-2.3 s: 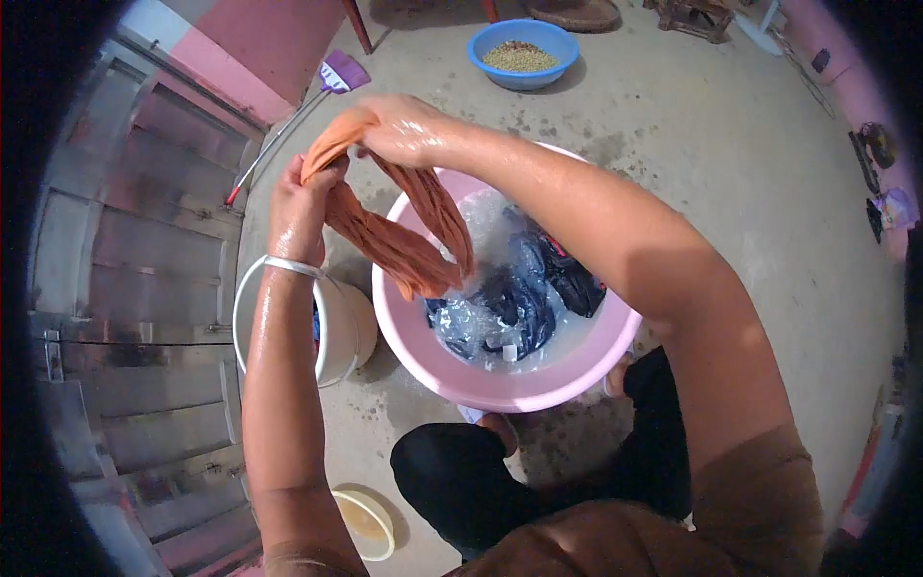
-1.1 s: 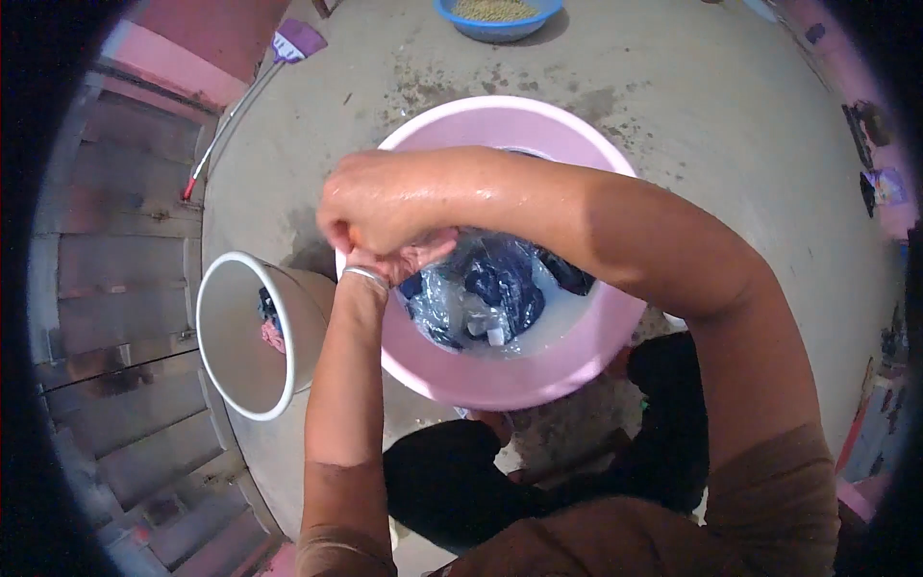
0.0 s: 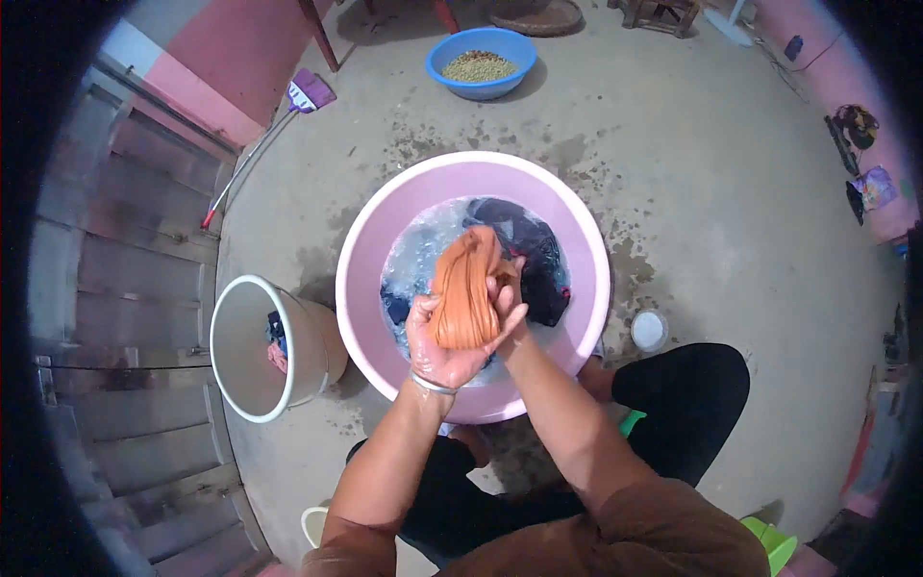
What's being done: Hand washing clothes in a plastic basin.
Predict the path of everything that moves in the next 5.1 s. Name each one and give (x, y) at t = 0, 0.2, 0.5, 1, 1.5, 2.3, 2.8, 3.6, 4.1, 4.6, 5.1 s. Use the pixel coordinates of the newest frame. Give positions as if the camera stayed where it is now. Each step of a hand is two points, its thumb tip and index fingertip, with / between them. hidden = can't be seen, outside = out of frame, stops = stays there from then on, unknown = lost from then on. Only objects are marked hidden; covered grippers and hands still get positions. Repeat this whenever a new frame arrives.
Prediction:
orange garment: (467, 288) (471, 294) (493, 291) (513, 289) (512, 284) (527, 274) (516, 322) (517, 354) (247, 356) (280, 355) (280, 355)
left hand: (437, 295)/(478, 266) (445, 301)/(483, 294) (502, 327)/(489, 305) (482, 342)/(478, 311) (456, 326)/(452, 293) (474, 282)/(462, 287) (566, 364)/(566, 354) (583, 389)/(585, 375) (223, 314)/(211, 310) (491, 346)/(458, 322) (529, 364)/(517, 347)
right hand: (518, 264)/(476, 263) (499, 232)/(475, 232) (479, 251)/(472, 249) (474, 272)/(472, 266) (479, 275)/(479, 270) (474, 239)/(471, 241) (470, 326)/(472, 315) (484, 351)/(485, 343) (422, 291)/(422, 290) (477, 286)/(475, 277) (483, 277)/(483, 271)

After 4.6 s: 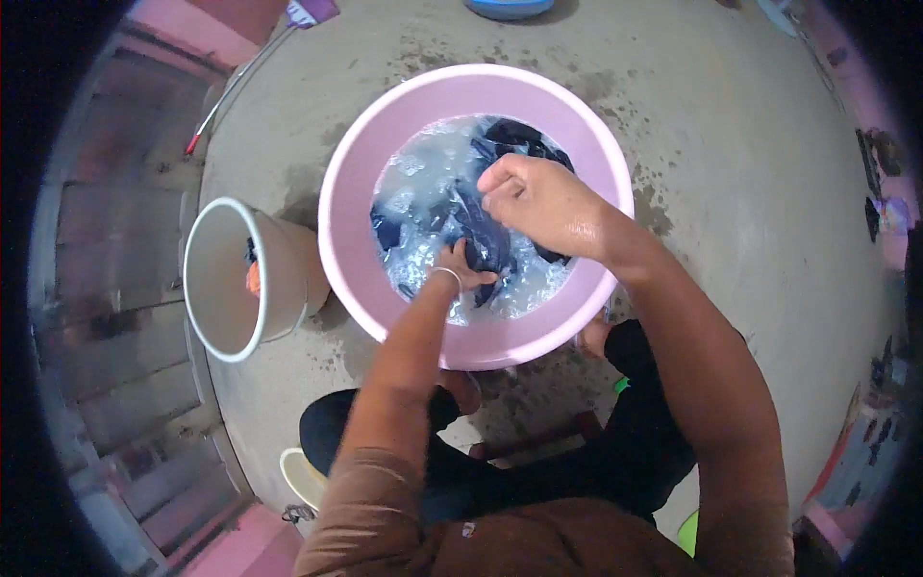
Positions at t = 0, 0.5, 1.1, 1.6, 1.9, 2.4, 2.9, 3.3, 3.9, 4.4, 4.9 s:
dark gray garment: hidden hidden (433, 201) (471, 180) (518, 203) (434, 206) (388, 262) (464, 205) (467, 211) (474, 209) (526, 188)
left hand: (492, 278)/(458, 246) (532, 303)/(520, 282) (408, 180)/(422, 182) (417, 172)/(426, 181) (429, 289)/(419, 283) (410, 200)/(425, 191) (463, 212)/(471, 215) (443, 167)/(473, 163) (435, 163)/(468, 160) (451, 162)/(482, 166) (491, 149)/(517, 148)
right hand: (494, 204)/(491, 193) (503, 193)/(503, 187) (533, 224)/(529, 218) (496, 195)/(498, 175) (543, 217)/(539, 211) (474, 214)/(461, 176) (398, 279)/(407, 260) (451, 154)/(467, 159) (434, 161)/(452, 172) (439, 155)/(451, 172) (509, 128)/(526, 140)

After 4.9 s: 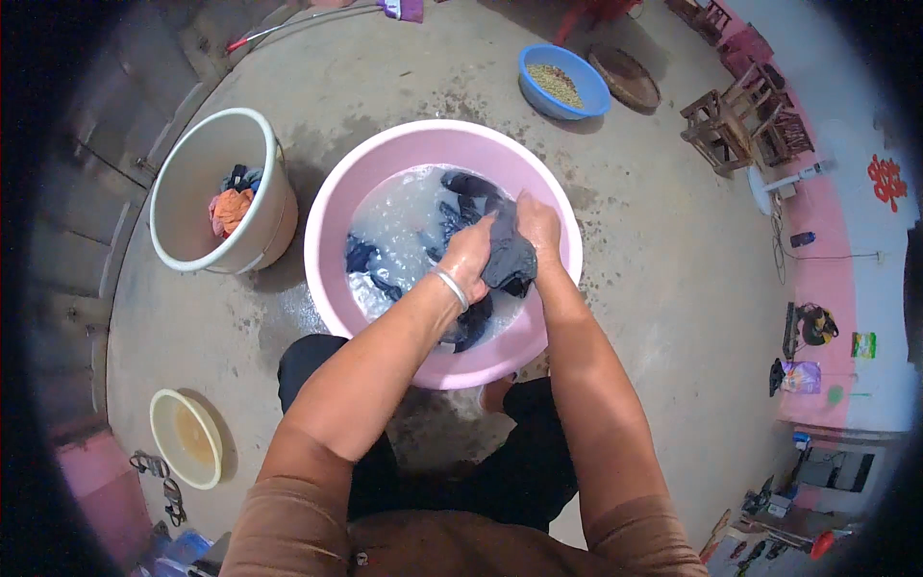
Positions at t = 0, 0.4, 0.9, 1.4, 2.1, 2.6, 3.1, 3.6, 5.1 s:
dark gray garment: (508, 252) (498, 251) (509, 215) (478, 228) (414, 203) (475, 251) (483, 266) (460, 262) (406, 244)
left hand: (502, 213)/(520, 221) (504, 210)/(521, 213) (471, 182)/(487, 188) (466, 181)/(485, 183) (404, 215)/(442, 230) (485, 211)/(523, 220) (499, 217)/(522, 238) (484, 198)/(527, 219) (449, 215)/(472, 206)
right hand: (516, 203)/(520, 218) (527, 191)/(504, 199) (575, 170)/(557, 172) (485, 212)/(501, 197) (414, 211)/(426, 213) (614, 360)/(624, 355) (535, 388)/(542, 378) (537, 240)/(522, 242) (458, 231)/(469, 223)

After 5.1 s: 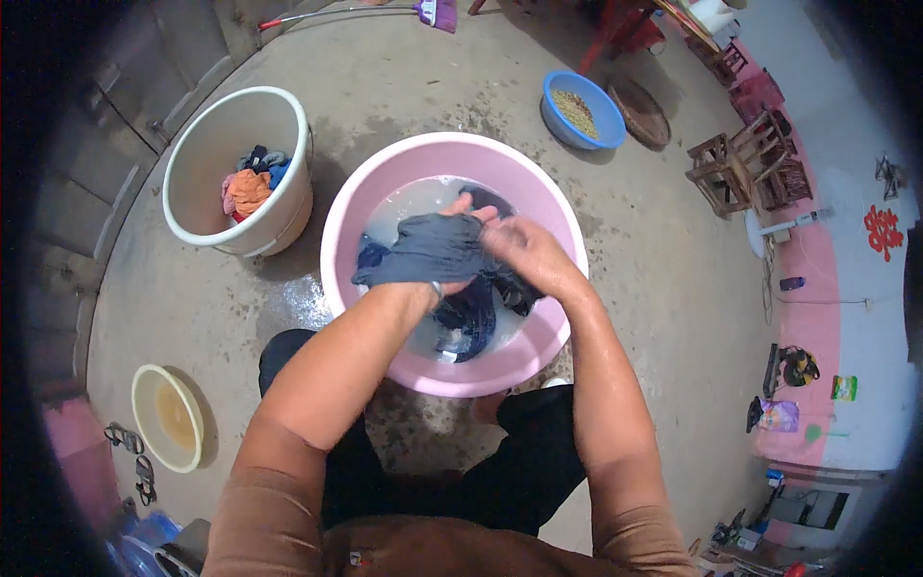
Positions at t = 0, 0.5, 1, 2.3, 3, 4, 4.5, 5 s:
dark gray garment: (433, 250) (513, 269) hidden (487, 205) (469, 212) (504, 251) (518, 241) (513, 249)
left hand: (478, 227)/(501, 221) (492, 234)/(518, 239) (499, 218)/(518, 218) (478, 161)/(486, 168) (458, 184)/(467, 195) (477, 195)/(483, 199) (474, 193)/(480, 196) (473, 201)/(479, 201)
right hand: (490, 243)/(497, 237) (515, 242)/(506, 247) (492, 218)/(493, 236) (504, 258)/(492, 247) (484, 238)/(482, 252) (526, 243)/(526, 235) (550, 240)/(542, 225) (538, 237)/(533, 231)

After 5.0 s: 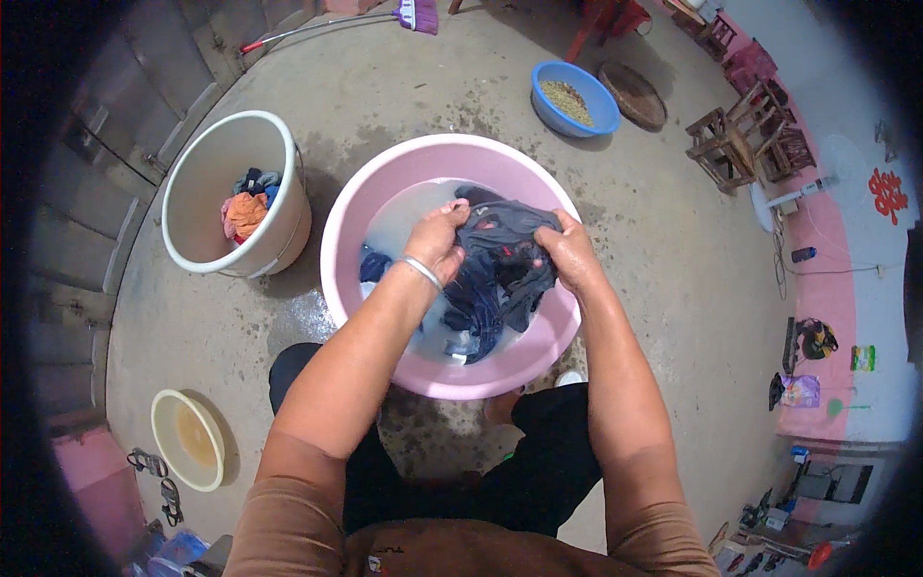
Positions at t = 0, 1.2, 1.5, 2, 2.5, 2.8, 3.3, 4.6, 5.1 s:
dark gray garment: (508, 248) (476, 241) (501, 223) (547, 280) (452, 258) (454, 259) (440, 223) (380, 260) (472, 287)
left hand: (463, 204)/(469, 203) (477, 209)/(482, 216) (470, 203)/(475, 207) (469, 191)/(483, 205) (470, 238)/(478, 223) (454, 208)/(464, 208) (394, 192)/(404, 194) (397, 211)/(419, 216) (495, 254)/(503, 259)
right hand: (532, 234)/(526, 228) (517, 240)/(518, 246) (536, 211)/(523, 202) (477, 212)/(476, 224) (475, 260)/(473, 247) (472, 244)/(476, 248) (485, 228)/(477, 219) (392, 245)/(405, 244) (492, 203)/(489, 216)

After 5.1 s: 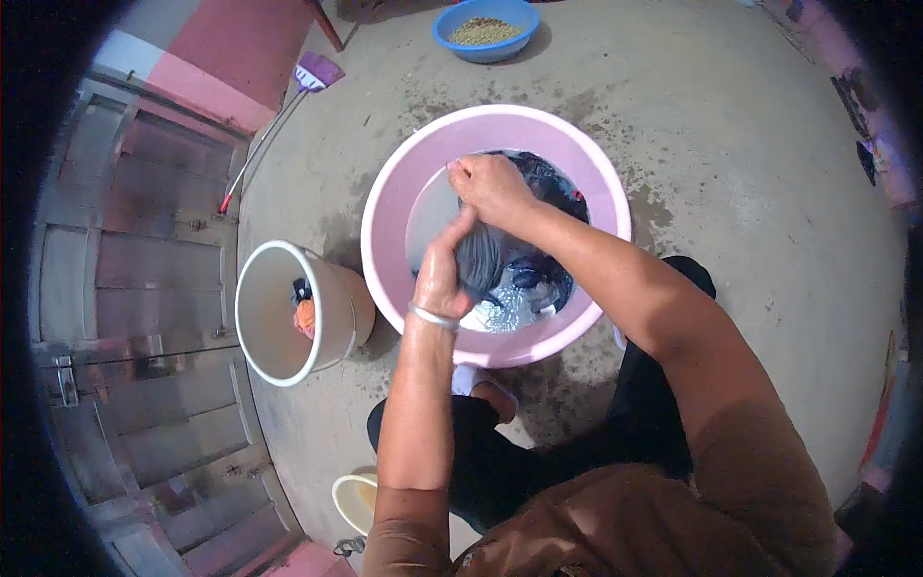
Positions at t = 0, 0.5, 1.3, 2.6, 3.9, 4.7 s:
dark gray garment: (479, 257) (453, 209) (474, 239) (489, 226) (412, 239) (480, 228)
left hand: (471, 219)/(486, 216) (409, 229)/(419, 223) (453, 200)/(481, 206) (466, 210)/(477, 212) (416, 219)/(435, 223) (427, 227)/(440, 221)
right hand: (440, 181)/(453, 190) (481, 187)/(477, 185) (453, 185)/(465, 186) (468, 195)/(460, 196) (425, 251)/(441, 251) (470, 198)/(462, 190)

